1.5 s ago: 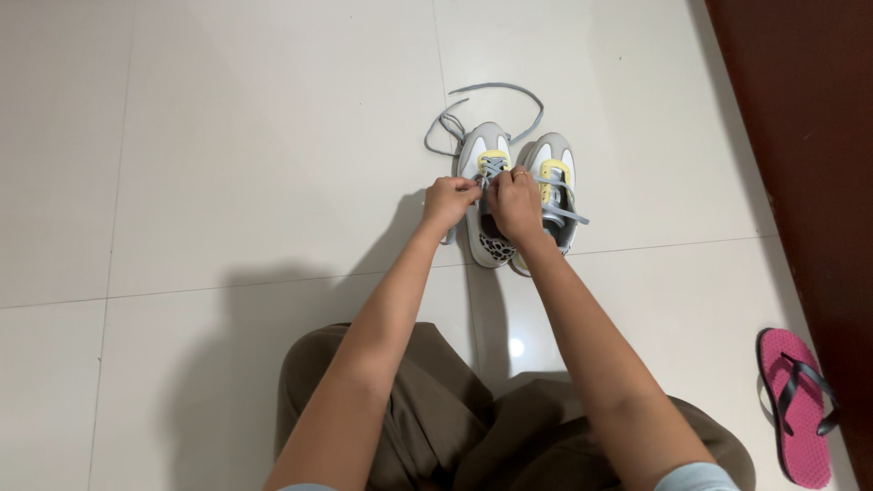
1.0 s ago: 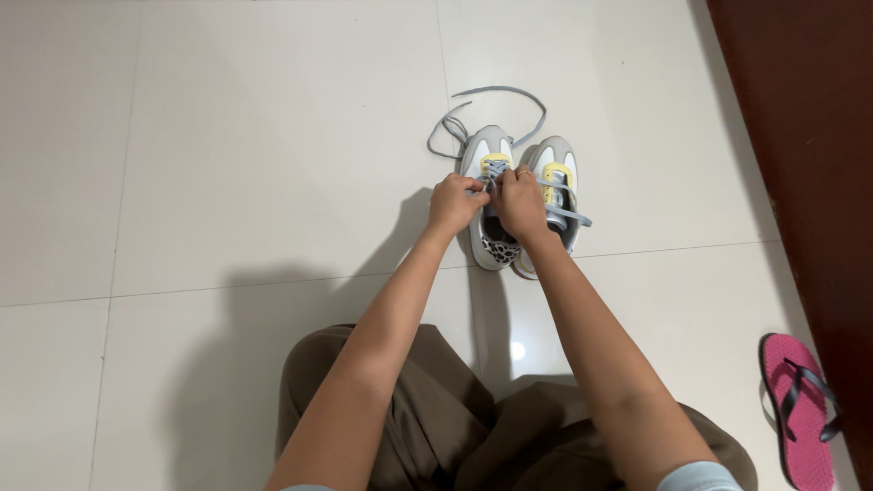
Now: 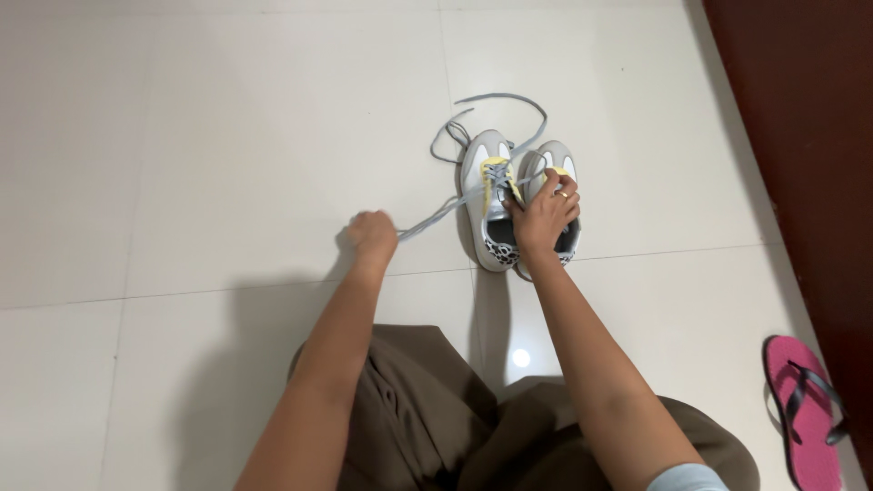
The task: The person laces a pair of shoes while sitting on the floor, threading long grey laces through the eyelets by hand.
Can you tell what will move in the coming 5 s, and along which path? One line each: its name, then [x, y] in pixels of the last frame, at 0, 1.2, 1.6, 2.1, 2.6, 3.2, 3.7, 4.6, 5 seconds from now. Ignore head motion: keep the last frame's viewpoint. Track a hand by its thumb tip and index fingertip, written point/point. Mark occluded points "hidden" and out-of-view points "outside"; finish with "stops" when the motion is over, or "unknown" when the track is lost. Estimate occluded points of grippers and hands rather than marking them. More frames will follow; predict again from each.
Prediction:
grey shoelace: [467, 196] [465, 193] [489, 178] [489, 180] [488, 186] [443, 204] [443, 198] [442, 179] [502, 175]
left hand: [383, 229]/[381, 227] [412, 233]/[411, 227] [482, 185]/[473, 195] [475, 195]/[476, 190] [467, 195]/[472, 201] [410, 126]/[419, 120] [378, 120]/[388, 123] [414, 57]/[417, 60] [496, 168]/[502, 166]
right hand: [507, 202]/[548, 171] [513, 192]/[530, 190] [512, 192]/[525, 188] [512, 187]/[525, 191] [518, 192]/[532, 192] [478, 219]/[475, 194] [460, 237]/[459, 211] [426, 221]/[417, 205] [517, 200]/[533, 181]

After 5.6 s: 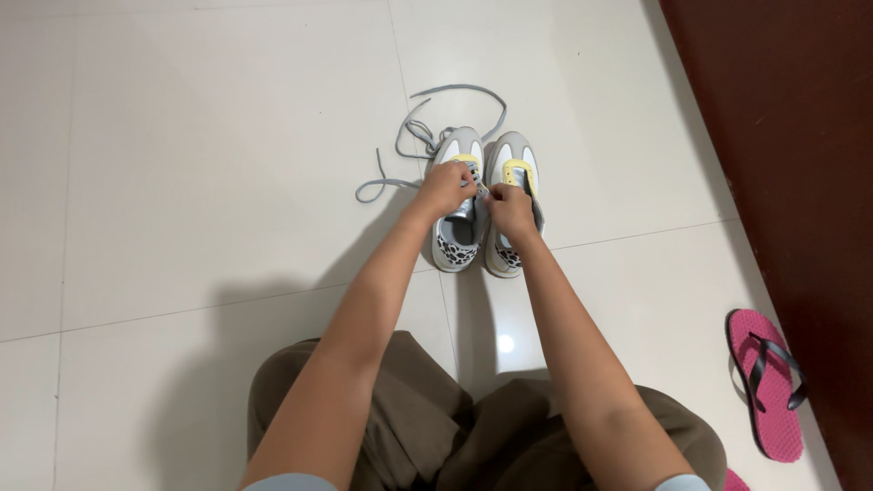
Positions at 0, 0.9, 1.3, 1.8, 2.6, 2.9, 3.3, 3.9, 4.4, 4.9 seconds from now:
grey shoelace: [420, 184] [420, 193] [419, 195] [488, 196] [476, 187] [473, 183] [470, 179] [469, 174] [455, 176] [429, 171]
left hand: [473, 187]/[469, 185] [477, 192]/[468, 194] [476, 193]/[468, 194] [468, 212]/[469, 179] [445, 207]/[421, 155] [451, 208]/[434, 162] [461, 185]/[446, 180] [468, 194]/[442, 195] [369, 115]/[380, 134] [242, 89]/[263, 102]
right hand: [488, 196]/[489, 193] [488, 193]/[483, 195] [488, 188]/[486, 195] [618, 149]/[607, 150] [532, 189]/[544, 188] [516, 188]/[519, 176] [487, 191]/[502, 197] [521, 194]/[528, 174] [460, 200]/[466, 212] [463, 200]/[468, 210]

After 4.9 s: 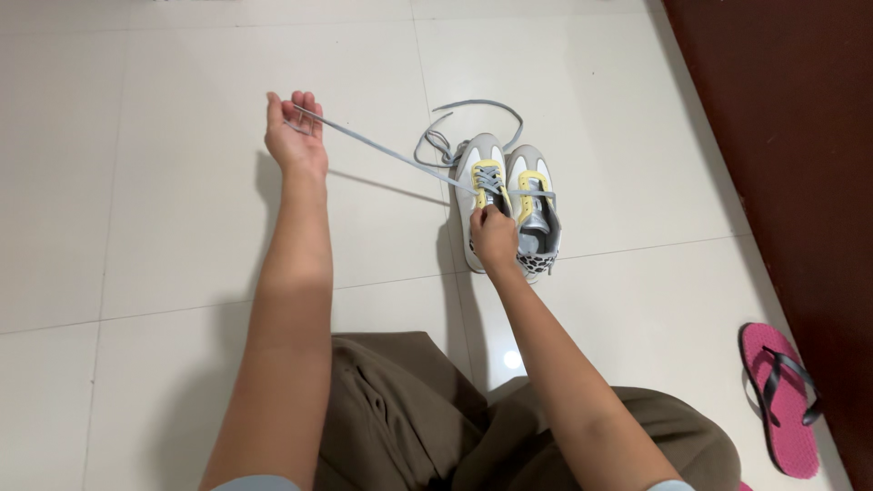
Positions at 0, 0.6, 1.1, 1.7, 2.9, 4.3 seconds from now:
grey shoelace: [443, 177] [468, 191] [489, 186] [484, 184] [515, 201] [481, 191]
left hand: [267, 97]/[286, 110] [427, 118]/[432, 115] [488, 192]/[484, 184] [495, 200]/[487, 199] [473, 201]/[474, 195] [471, 211]/[469, 177]
right hand: [476, 207]/[481, 216] [466, 206]/[471, 218] [501, 207]/[506, 202] [508, 205]/[505, 200] [632, 182]/[631, 184] [505, 209]/[512, 206]

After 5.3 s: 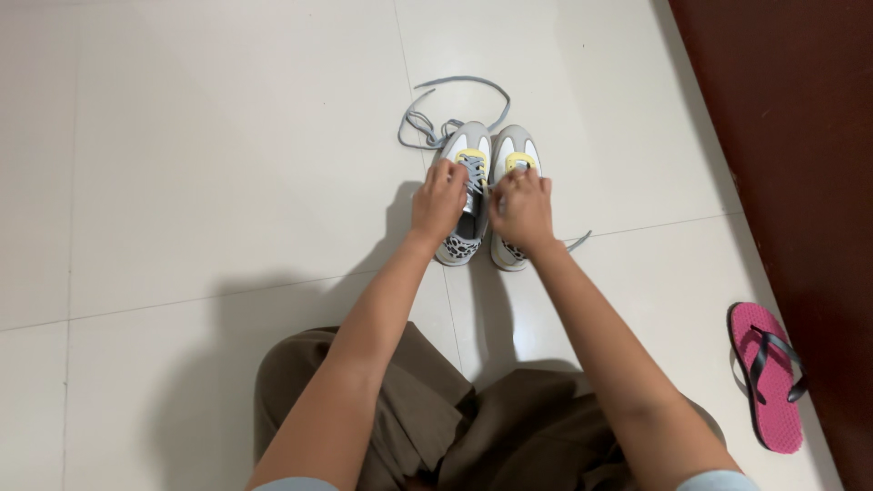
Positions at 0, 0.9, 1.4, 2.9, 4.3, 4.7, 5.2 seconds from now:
grey shoelace: [472, 175] [493, 188] [491, 194] [481, 176] [477, 181] stops
left hand: [463, 190]/[463, 177] [463, 206]/[456, 197] [464, 203]/[455, 195] [462, 190]/[460, 188] [450, 184]/[449, 171] [418, 200]/[419, 205] [453, 186]/[453, 182]
right hand: [496, 198]/[499, 195] [591, 29]/[577, 53] [531, 103]/[522, 98] [471, 194]/[475, 191] [485, 200]/[513, 193] [492, 200]/[514, 191] [496, 191]/[504, 191]

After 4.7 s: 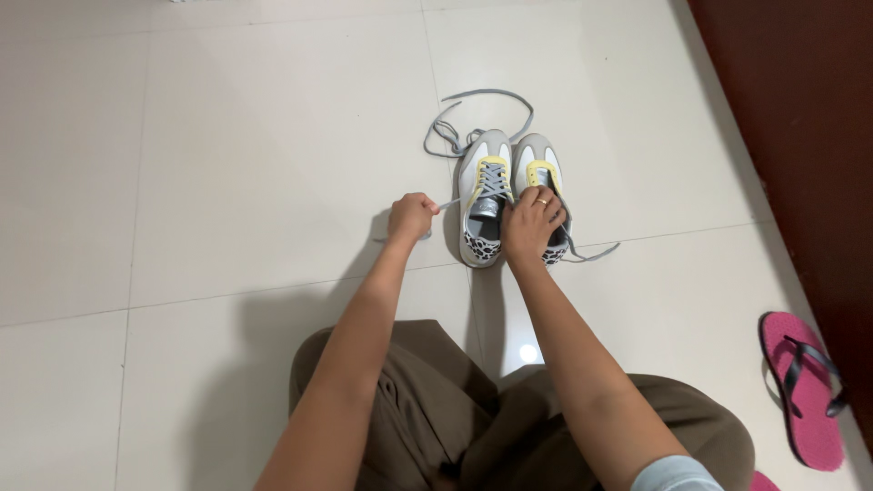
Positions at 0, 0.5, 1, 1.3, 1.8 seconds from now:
left hand: [434, 205]/[435, 209] [468, 190]/[468, 186] [459, 192]/[454, 174] [475, 214]/[476, 187] [476, 209]/[468, 203]
right hand: [507, 203]/[528, 194] [510, 194]/[519, 195] [495, 201]/[491, 202] [503, 198]/[496, 193] [517, 209]/[508, 207]

